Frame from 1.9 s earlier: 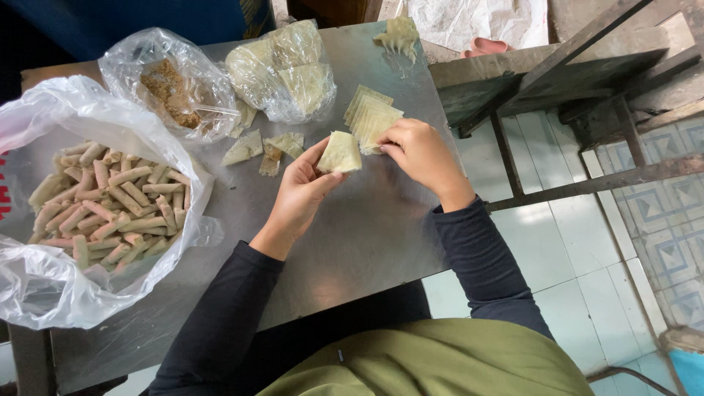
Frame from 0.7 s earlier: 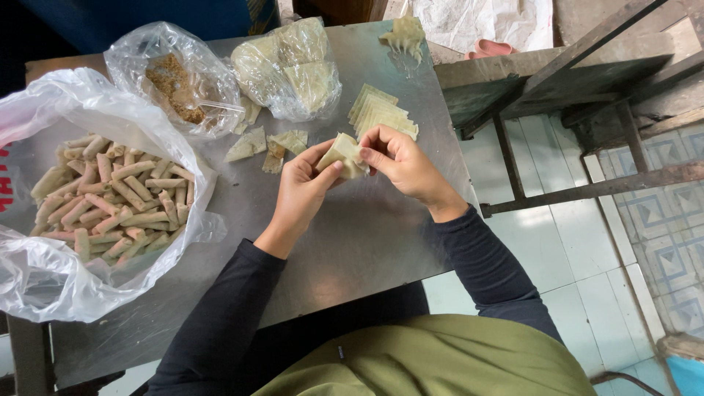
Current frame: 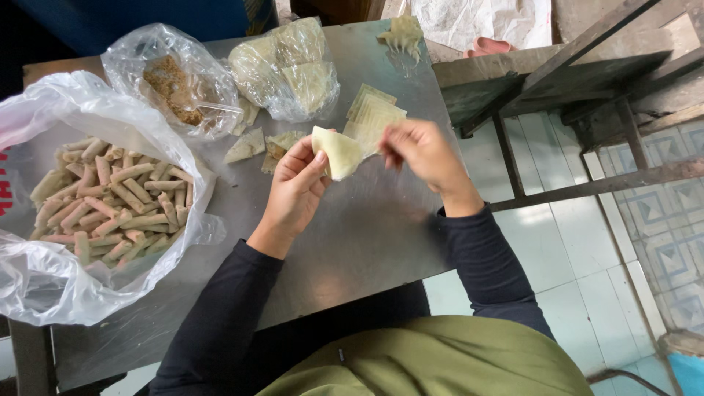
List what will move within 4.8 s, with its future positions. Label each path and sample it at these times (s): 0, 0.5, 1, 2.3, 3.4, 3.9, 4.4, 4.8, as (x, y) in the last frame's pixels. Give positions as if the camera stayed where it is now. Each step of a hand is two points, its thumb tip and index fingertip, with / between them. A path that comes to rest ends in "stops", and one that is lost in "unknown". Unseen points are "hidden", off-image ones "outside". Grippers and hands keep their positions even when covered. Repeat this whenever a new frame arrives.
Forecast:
pale spring roll wrapper: (336, 151) (311, 137) (313, 139) (349, 155) (345, 148) (347, 160) (347, 162) (314, 150)
pale spring roll wrapper: hidden (348, 133) (380, 144) (394, 140) stops
pale spring roll wrapper: hidden hidden hidden hidden hidden hidden (366, 148) (425, 92)
left hand: (320, 155)/(330, 136) (300, 141)/(305, 126) (303, 143)/(309, 127) (344, 179)/(344, 133) (342, 162)/(342, 138) (341, 163)/(344, 140) (334, 158)/(345, 144) (282, 137)/(301, 139)
right hand: (383, 135)/(381, 137) (341, 147)/(344, 141) (394, 131)/(397, 126) (366, 169)/(368, 146) (355, 165)/(351, 165) (357, 161)/(355, 166) (379, 136)/(361, 133) (419, 113)/(420, 109)

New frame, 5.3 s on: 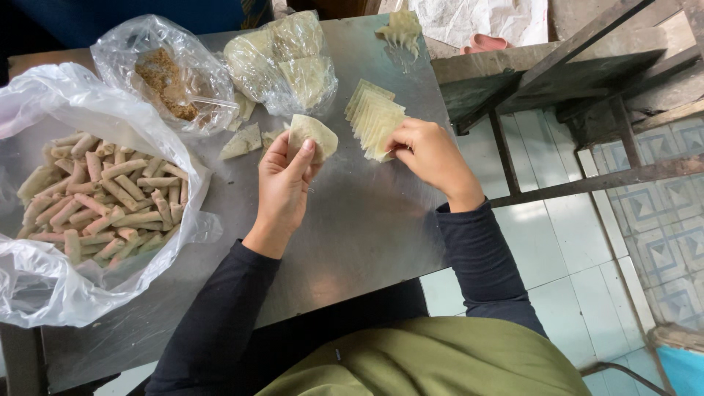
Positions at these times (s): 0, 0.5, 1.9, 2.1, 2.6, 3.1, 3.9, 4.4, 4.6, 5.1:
pale spring roll wrapper: (313, 137) (316, 138) (390, 135) (391, 143) stops
left hand: (307, 144)/(309, 128) (310, 144)/(312, 129) (378, 147)/(378, 133) (376, 159)/(368, 144) (377, 164)/(368, 145) (381, 160)/(348, 120) (386, 151)/(346, 111) (389, 150)/(347, 111) stops
right hand: (396, 152)/(388, 146) (395, 141)/(391, 137) (400, 128)/(401, 127) (398, 143)/(406, 137) (407, 133)/(412, 122) (438, 58)/(406, 31) (412, 148)/(380, 133) (425, 130)/(388, 122) (417, 135)/(376, 138) (416, 90)/(374, 125)

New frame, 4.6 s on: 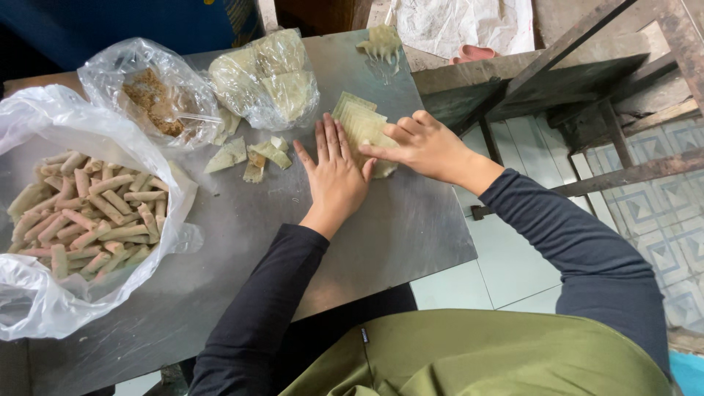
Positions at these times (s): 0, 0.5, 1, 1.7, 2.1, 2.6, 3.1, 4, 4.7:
pale spring roll wrapper: (377, 155) (377, 155) (377, 155) (377, 155) (377, 155) (377, 155) (377, 155) (370, 162) (332, 190)
left hand: (373, 160)/(334, 123) (377, 162)/(334, 125) (379, 162)/(335, 125) (379, 161)/(335, 124) (378, 160)/(336, 124) (369, 161)/(337, 126) (367, 160)/(334, 126) (356, 177)/(351, 175) (327, 158)/(332, 157)
right hand: (400, 143)/(359, 148) (397, 100)/(357, 135) (376, 75)/(335, 96) (378, 86)/(339, 83) (382, 107)/(348, 91) (412, 148)/(379, 129) (405, 149)/(367, 139) (378, 183)/(379, 174) (373, 125)/(374, 122)

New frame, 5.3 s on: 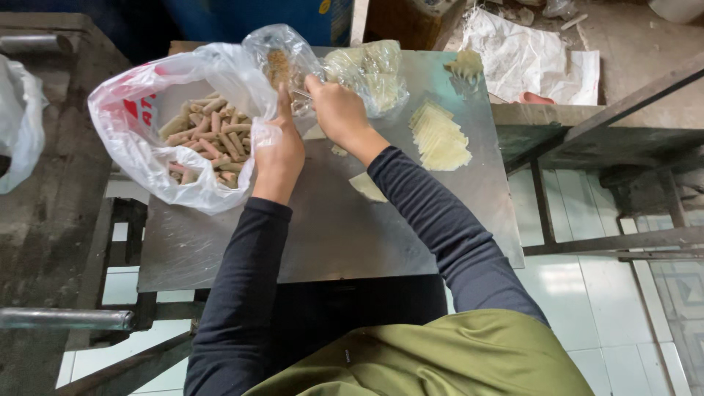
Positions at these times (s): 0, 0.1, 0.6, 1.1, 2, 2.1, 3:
pale spring roll wrapper: (368, 187) (368, 187) (368, 187) (365, 187) (366, 201) stops
small clear plastic spoon: (303, 92) (303, 93) (290, 70) (297, 79) (392, 197) (393, 197) (407, 205)
left hand: (287, 127)/(278, 83) (280, 125)/(276, 100) (292, 144)/(274, 120) (357, 178)/(350, 177) (344, 201)/(341, 191) stops
right hand: (314, 99)/(310, 87) (316, 94)/(313, 91) (298, 70)/(294, 69) (306, 76)/(301, 79) (415, 200)/(408, 196) (415, 200)/(408, 197) (443, 216)/(428, 207)

